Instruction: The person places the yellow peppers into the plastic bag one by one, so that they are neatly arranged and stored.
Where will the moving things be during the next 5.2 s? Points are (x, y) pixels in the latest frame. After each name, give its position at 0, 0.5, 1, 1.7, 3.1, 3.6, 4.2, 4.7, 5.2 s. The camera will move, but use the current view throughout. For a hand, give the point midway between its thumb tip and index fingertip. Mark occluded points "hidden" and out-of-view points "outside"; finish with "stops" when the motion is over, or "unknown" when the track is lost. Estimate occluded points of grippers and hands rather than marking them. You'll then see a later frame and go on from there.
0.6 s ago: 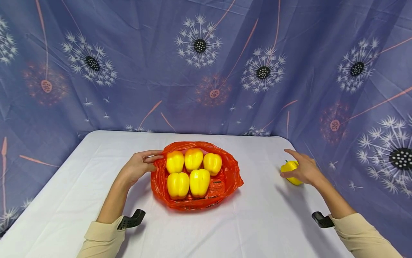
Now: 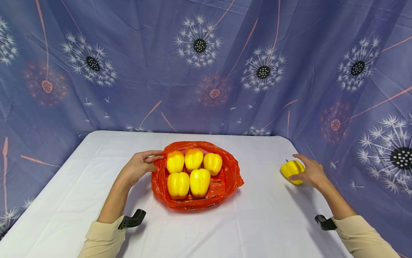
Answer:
yellow bell pepper: (294, 172) (294, 171) (293, 171) (294, 173) (294, 174) (292, 173) (283, 166) (270, 158) (253, 152)
right hand: (294, 168) (295, 171) (298, 172) (298, 173) (298, 173) (296, 172) (285, 165) (272, 157) (254, 152)

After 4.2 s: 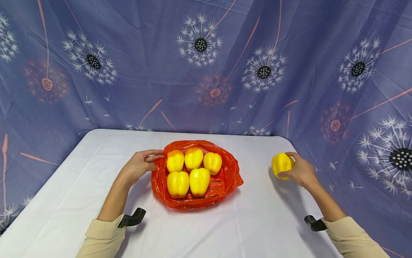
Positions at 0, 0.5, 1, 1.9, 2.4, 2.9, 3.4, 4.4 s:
yellow bell pepper: (283, 166) (270, 158) (254, 151) (227, 156) (221, 166) (219, 171) (218, 172) (217, 176)
right hand: (285, 165) (272, 157) (255, 152) (227, 157) (219, 167) (217, 173) (216, 174) (215, 176)

